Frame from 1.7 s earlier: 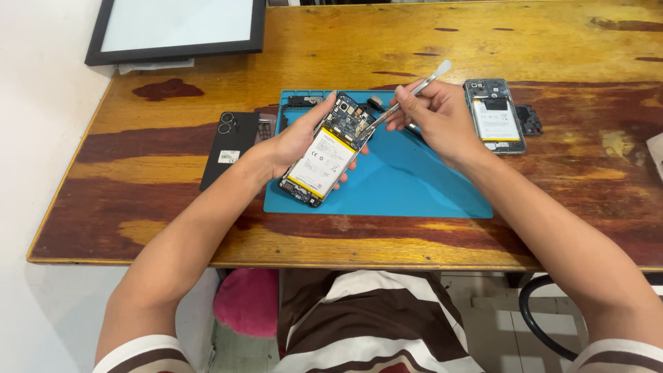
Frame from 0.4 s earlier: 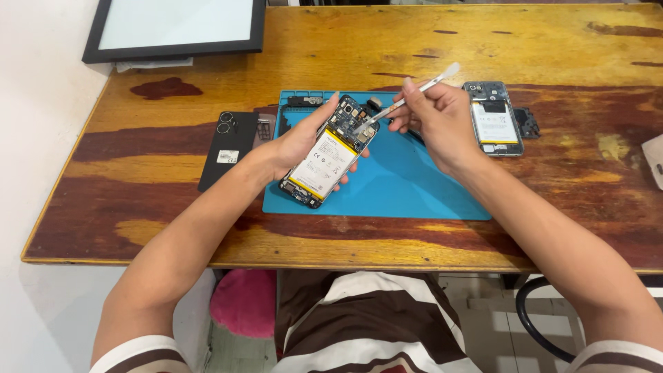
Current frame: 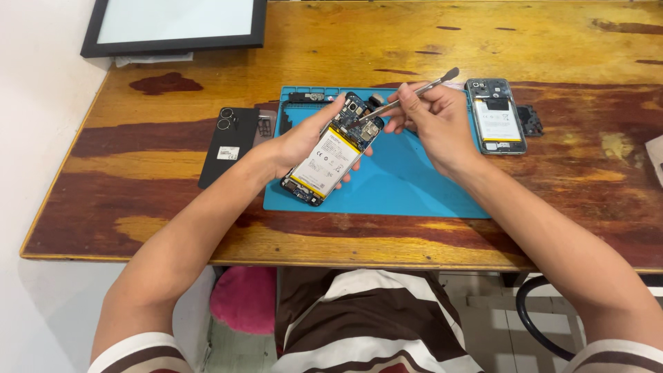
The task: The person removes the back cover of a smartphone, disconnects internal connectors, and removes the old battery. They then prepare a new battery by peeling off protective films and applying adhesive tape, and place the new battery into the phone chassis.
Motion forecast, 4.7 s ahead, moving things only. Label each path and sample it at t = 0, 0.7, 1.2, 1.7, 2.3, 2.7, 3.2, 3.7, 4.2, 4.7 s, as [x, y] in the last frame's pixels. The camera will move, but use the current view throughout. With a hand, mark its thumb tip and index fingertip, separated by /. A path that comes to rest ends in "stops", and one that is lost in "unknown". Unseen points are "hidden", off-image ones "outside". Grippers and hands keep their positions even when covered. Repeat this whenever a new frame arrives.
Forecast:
opened smartphone chassis: [334, 149] [331, 149] [332, 151] [333, 153] [339, 151] [339, 151] [340, 149] [341, 149] [349, 142] [349, 141]
white battery with yellow edges: [325, 163] [323, 164] [323, 164] [323, 167] [328, 166] [328, 165] [330, 165] [331, 165] [343, 158] [343, 158]
metal pry tool: [408, 96] [431, 85] [397, 115] [400, 121] [400, 130] [398, 132] [401, 128] [401, 130] [403, 113] [405, 119]
left hand: [339, 93]/[369, 151] [348, 105]/[364, 149] [344, 99]/[349, 122] [354, 105]/[348, 121] [360, 123]/[360, 121] [361, 123]/[355, 123] [364, 124]/[360, 119] [363, 123]/[357, 121] [363, 121]/[369, 108] [360, 120]/[364, 109]
right hand: [405, 88]/[390, 100] [412, 80]/[402, 89] [371, 127]/[374, 133] [370, 129]/[376, 131] [367, 136]/[373, 134] [371, 132]/[372, 131] [371, 138]/[371, 130] [372, 131]/[366, 127] [384, 116]/[381, 117] [380, 123]/[375, 113]

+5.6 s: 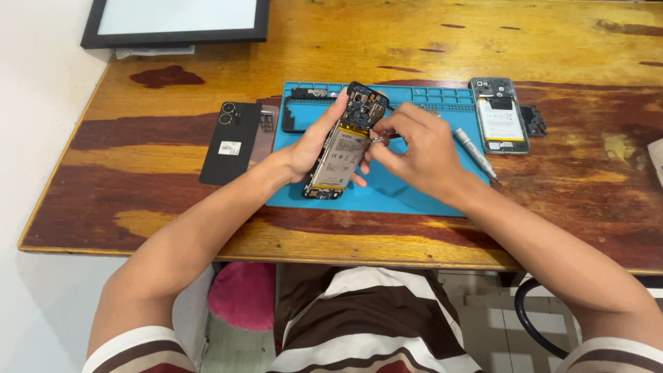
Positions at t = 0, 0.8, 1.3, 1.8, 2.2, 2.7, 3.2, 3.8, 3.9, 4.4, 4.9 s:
opened smartphone chassis: [345, 142] [337, 131] [331, 126] [332, 128] [333, 130] [340, 136] [330, 129] [324, 167] [325, 171] [302, 165] [280, 141]
white battery with yellow edges: [340, 157] [336, 145] [334, 139] [335, 140] [340, 139] [354, 145] [407, 108] stops
metal pry tool: [385, 138] [412, 114] [408, 121] [410, 102] [410, 101] [401, 127] [447, 83] stops
left hand: [337, 91]/[380, 142] [312, 74]/[374, 106] [305, 72]/[362, 94] [307, 72]/[358, 97] [314, 73]/[360, 98] [330, 86]/[371, 110] [325, 72]/[357, 97] [371, 161]/[363, 135] [356, 194]/[357, 147] [333, 156]/[302, 143] [315, 116]/[271, 113]
right hand: [375, 144]/[379, 133] [399, 105]/[393, 118] [386, 116]/[384, 123] [414, 80]/[390, 104] [420, 79]/[392, 105] [370, 131]/[384, 117] [417, 82]/[433, 71] stops

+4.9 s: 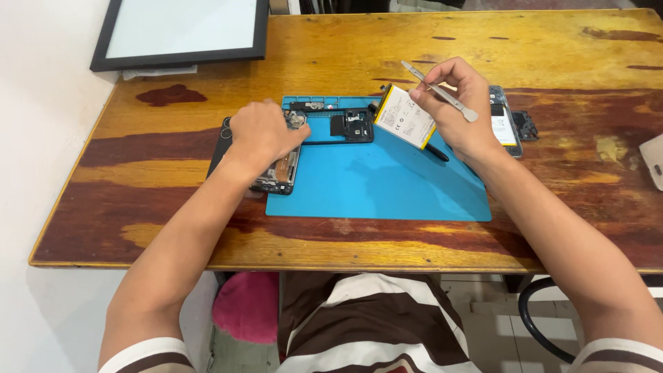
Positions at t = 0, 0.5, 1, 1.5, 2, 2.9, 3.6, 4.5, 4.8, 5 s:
white battery with yellow edges: [407, 117] [405, 118] [381, 138] [359, 154] [360, 154] [359, 155] [357, 162] [352, 164] stops
metal pry tool: [439, 90] [437, 91] [419, 112] [411, 126] [402, 138] [410, 145] [407, 149] [404, 152] [406, 150] [400, 153]
left hand: [314, 127]/[271, 126] [317, 129]/[274, 118] [370, 138]/[367, 136] [358, 133]/[350, 141] [357, 131]/[347, 141] [359, 134]/[344, 142] [363, 145]/[348, 146] [362, 143]/[340, 156] stops
right hand: [411, 89]/[424, 80] [410, 91]/[423, 82] [393, 113]/[404, 104] [406, 107]/[417, 130] [385, 143]/[391, 139] [384, 154]/[411, 149] [376, 158]/[408, 155] [371, 161]/[400, 159] [371, 158]/[403, 158] [368, 161]/[397, 157]

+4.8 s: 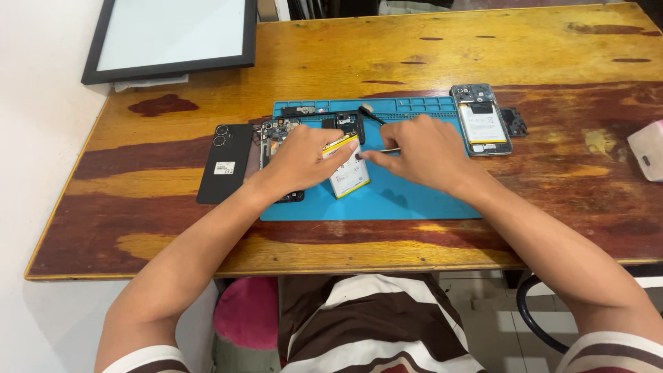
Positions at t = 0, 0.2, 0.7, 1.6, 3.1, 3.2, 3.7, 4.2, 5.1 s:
metal pry tool: [399, 150] [393, 154] [397, 152] [397, 151] [397, 152] [396, 153] [404, 149] [424, 139] [413, 145]
left hand: [354, 146]/[334, 158] [353, 146]/[331, 158] [356, 147]/[336, 158] [359, 148]/[342, 156] [357, 148]/[344, 156] [357, 146]/[348, 150] [359, 148]/[348, 153] [358, 157]/[359, 160] [324, 174]/[348, 158]
right hand: [364, 160]/[396, 158] [361, 163]/[390, 158] [363, 162]/[395, 160] [368, 167]/[398, 157] [367, 170]/[394, 159] [367, 167]/[392, 156] [375, 163]/[405, 154] [403, 152]/[414, 152] [403, 154]/[403, 151]

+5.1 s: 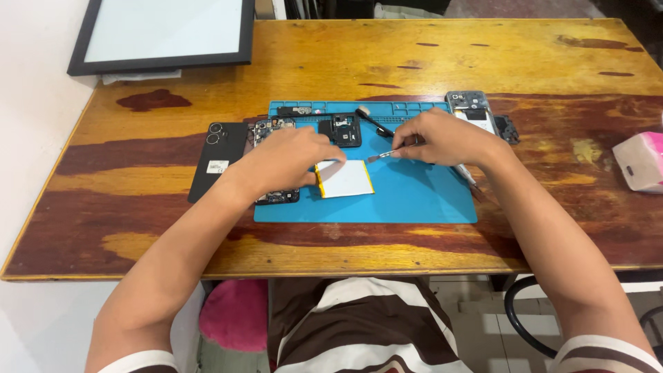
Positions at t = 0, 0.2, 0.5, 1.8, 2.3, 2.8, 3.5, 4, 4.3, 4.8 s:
metal pry tool: [407, 149] [404, 155] [403, 162] [401, 169] [398, 169] [390, 173] [403, 174] [396, 174] stops
left hand: [318, 175]/[342, 160] [311, 179]/[336, 159] [308, 190]/[334, 163] [341, 211]/[351, 162] [323, 216]/[321, 169] [325, 208]/[323, 170] [326, 210]/[339, 172] [326, 209]/[340, 170] [328, 207]/[339, 172] [331, 206]/[341, 170]
right hand: [397, 158]/[397, 154] [394, 163]/[388, 157] [402, 171]/[380, 165] [401, 173]/[375, 175] [399, 173]/[373, 174] [390, 179]/[366, 179] [392, 180]/[373, 179] [386, 182]/[368, 181] [393, 184]/[362, 182] [393, 182]/[365, 182]

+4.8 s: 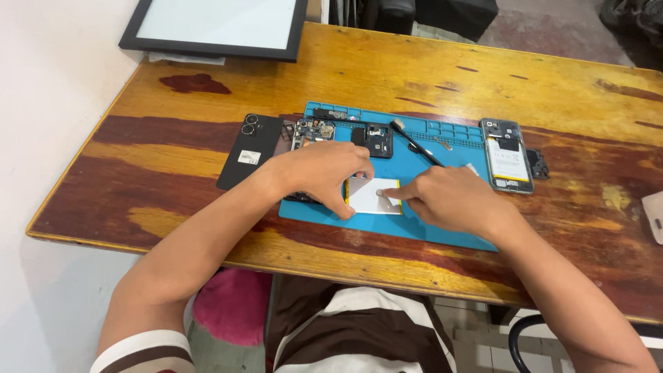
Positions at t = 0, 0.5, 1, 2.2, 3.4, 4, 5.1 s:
metal pry tool: [418, 194] [415, 191] [422, 189] [408, 194] [400, 198] [411, 183] [417, 179]
left hand: [348, 213]/[363, 179] [347, 212]/[362, 179] [346, 213]/[362, 178] [339, 218]/[346, 175] [338, 218]/[346, 177] [342, 220]/[347, 178] [352, 215]/[364, 197]
right hand: [414, 199]/[385, 194] [411, 197]/[378, 190] [423, 193]/[386, 190] [399, 191]/[374, 180] [393, 201]/[363, 190] [400, 189]/[375, 181] [408, 184]/[395, 177]

